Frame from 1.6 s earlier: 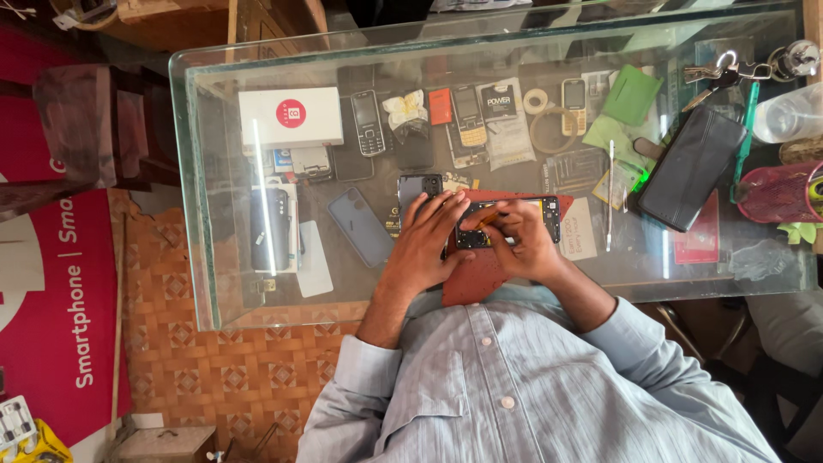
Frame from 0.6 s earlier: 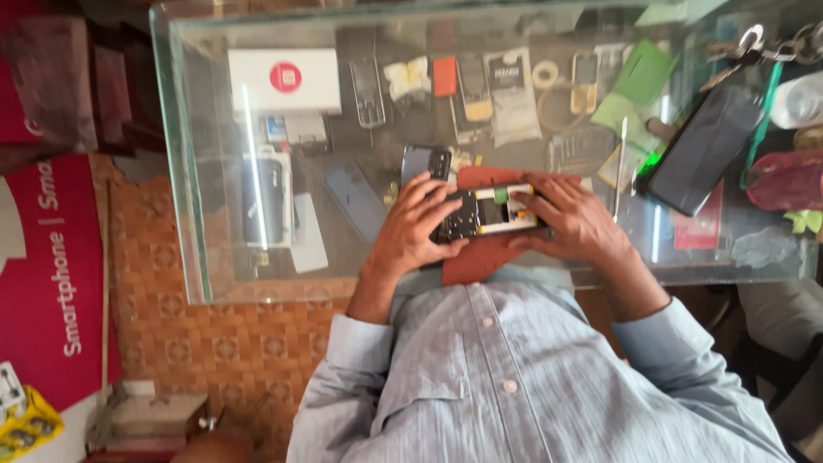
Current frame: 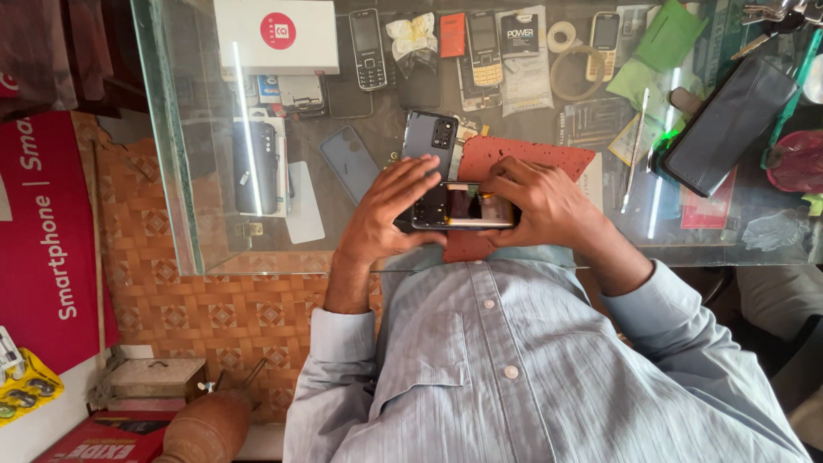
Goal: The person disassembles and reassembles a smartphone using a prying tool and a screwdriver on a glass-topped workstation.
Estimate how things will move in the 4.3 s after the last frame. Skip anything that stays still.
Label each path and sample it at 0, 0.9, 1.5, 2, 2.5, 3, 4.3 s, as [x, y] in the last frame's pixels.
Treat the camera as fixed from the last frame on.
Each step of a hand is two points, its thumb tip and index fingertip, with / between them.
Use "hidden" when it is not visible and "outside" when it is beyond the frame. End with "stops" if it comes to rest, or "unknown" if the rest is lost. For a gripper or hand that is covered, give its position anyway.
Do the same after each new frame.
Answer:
opened black smartphone: [464, 206] [456, 190] [451, 184] [454, 186] [455, 189] [492, 143] [518, 186]
orange screwdriver: hidden [493, 161] [490, 157] [490, 156] [490, 160] [547, 129] [545, 225]
left hand: [443, 244]/[435, 174] [409, 165]/[407, 149] [416, 180]/[392, 143] [443, 205]/[404, 137] [436, 205]/[400, 132] [395, 176]/[398, 159] [412, 166]/[407, 154]
right hand: [491, 237]/[486, 190] [482, 181]/[476, 183] [474, 176]/[470, 176] [474, 175]/[467, 167] [474, 176]/[466, 161] [530, 144]/[525, 147] [554, 215]/[543, 200]

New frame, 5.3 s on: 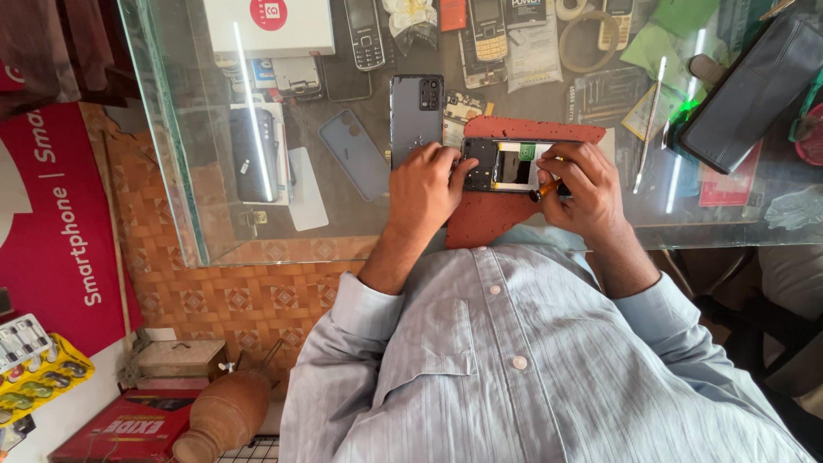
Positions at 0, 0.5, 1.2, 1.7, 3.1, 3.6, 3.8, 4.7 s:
orange screwdriver: [547, 190] [539, 183] [517, 154] [510, 132] [545, 122] [545, 121] [545, 120] [484, 171]
left hand: [472, 158]/[456, 159] [459, 148]/[450, 154] [460, 179]/[455, 170] [459, 177]/[456, 176] [467, 168]/[464, 168] [467, 171]/[461, 168] [465, 165]/[461, 159] [414, 159]/[416, 151]
right hand: [549, 170]/[546, 164] [538, 170]/[539, 160] [502, 167]/[543, 135] [496, 144]/[538, 108] [531, 130]/[577, 96] [531, 130]/[577, 94] [531, 130]/[578, 95] [476, 181]/[491, 165]

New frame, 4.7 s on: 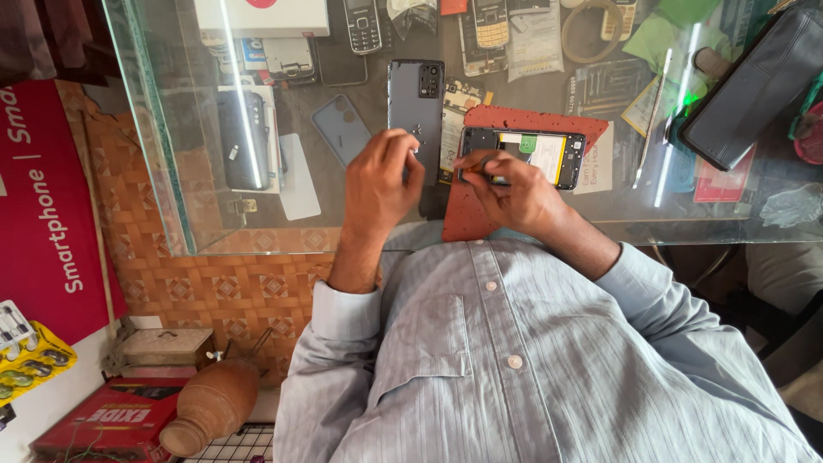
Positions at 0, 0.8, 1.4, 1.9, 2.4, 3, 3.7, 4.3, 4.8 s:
orange screwdriver: [478, 166] [470, 179] [492, 163] [536, 171] [547, 171] [548, 171] [550, 168] [539, 193] [531, 189]
left hand: [407, 152]/[409, 144] [445, 180]/[439, 170] [450, 181]/[444, 174] [458, 180]/[448, 169] [444, 168]/[443, 168] [454, 175]/[449, 172] [451, 168]/[449, 170] [514, 224]/[513, 206] [504, 211]/[499, 205]
right hand: [471, 176]/[486, 161] [466, 181]/[475, 164] [502, 162]/[507, 129] [548, 148]/[559, 121] [571, 143]/[583, 117] [570, 143]/[585, 116] [574, 137]/[587, 114] [554, 172]/[574, 160] [521, 183]/[544, 161]

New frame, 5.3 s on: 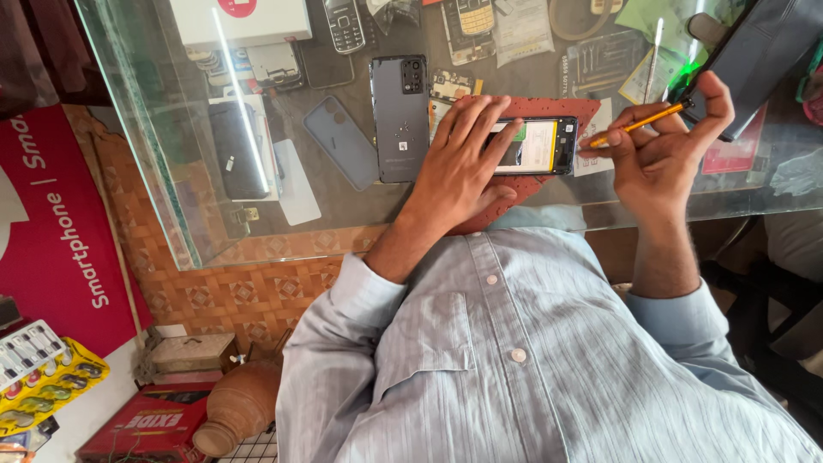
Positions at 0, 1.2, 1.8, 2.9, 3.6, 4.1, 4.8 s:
opened black smartphone: [517, 145] [506, 137] [501, 140] [503, 143] [503, 143] [507, 144] [486, 148]
orange screwdriver: [639, 123] [518, 137] [472, 134] [538, 113] [559, 114] [643, 90] [607, 108]
red speckled work mat: [507, 183] [507, 183] [507, 183] [507, 183] [507, 183] [507, 183] [484, 189]
left hand: [515, 193]/[510, 126] [481, 178]/[460, 107] [452, 176]/[430, 119] [445, 169]/[437, 168] [447, 175]/[434, 166] [475, 186]/[459, 123] [458, 182]/[437, 128]
right hand: [614, 131]/[691, 92] [504, 154]/[550, 121] [465, 152]/[496, 116] [522, 122]/[575, 89] [535, 123]/[590, 86] [619, 103]/[632, 85] [632, 92]/[652, 85]

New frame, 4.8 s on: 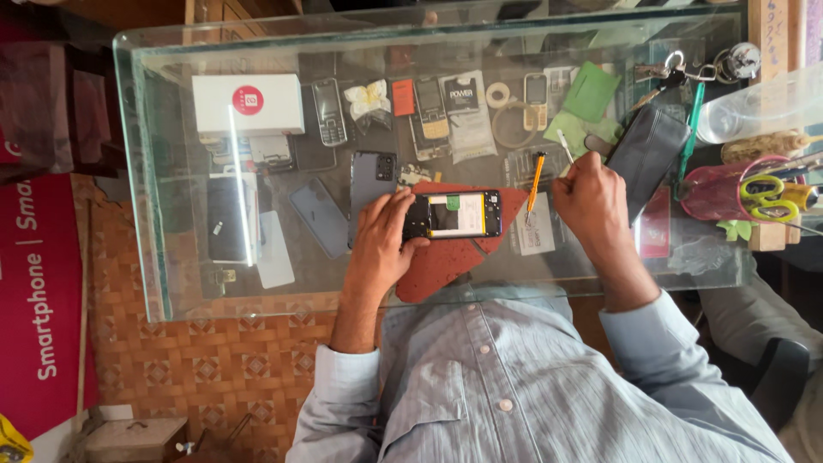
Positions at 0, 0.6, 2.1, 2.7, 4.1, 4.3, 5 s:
opened black smartphone: [451, 215] [470, 216] [473, 213] stops
orange screwdriver: [535, 185] [535, 185] [535, 185] [535, 185] [535, 185] [545, 170] [540, 186]
thin metal prying tool: [574, 171] [516, 223] [480, 233] [484, 231] [583, 179] [591, 182] [591, 182]
left hand: [428, 241]/[410, 195] [449, 253]/[427, 203] [429, 245]/[422, 205] [428, 242]/[424, 232] [468, 250]/[457, 192] [463, 244]/[458, 198] [470, 242]/[478, 210]
right hand: [563, 176]/[577, 171] [500, 223]/[490, 218] [478, 233]/[469, 237] [481, 230]/[472, 236] [543, 189]/[555, 185] [542, 188]/[553, 185] [531, 201]/[566, 192]

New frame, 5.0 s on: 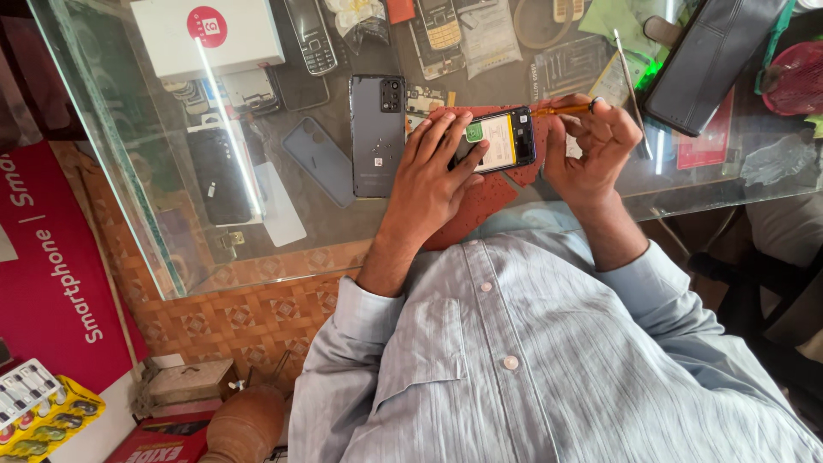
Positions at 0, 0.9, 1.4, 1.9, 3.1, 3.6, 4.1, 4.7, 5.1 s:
opened black smartphone: [487, 144] [482, 150] [479, 150] [479, 150] [473, 155] stops
orange screwdriver: [566, 109] [542, 105] [537, 118] [535, 108] [564, 96] [584, 95] [590, 93] [587, 102] [567, 107]
left hand: [482, 180]/[489, 141] [481, 182]/[489, 145] [480, 181]/[486, 147] [480, 184]/[486, 148] [511, 127]/[508, 125] [510, 109]/[504, 101] [509, 106]/[501, 101] [514, 120]/[505, 103] [486, 110]/[474, 98]
right hand: [554, 122]/[599, 108] [526, 109]/[558, 88] [523, 127]/[535, 104] [537, 115]/[546, 99] [548, 109]/[592, 72] [567, 107]/[619, 72] [569, 107]/[625, 59] [566, 115]/[622, 68] [546, 126]/[604, 96]

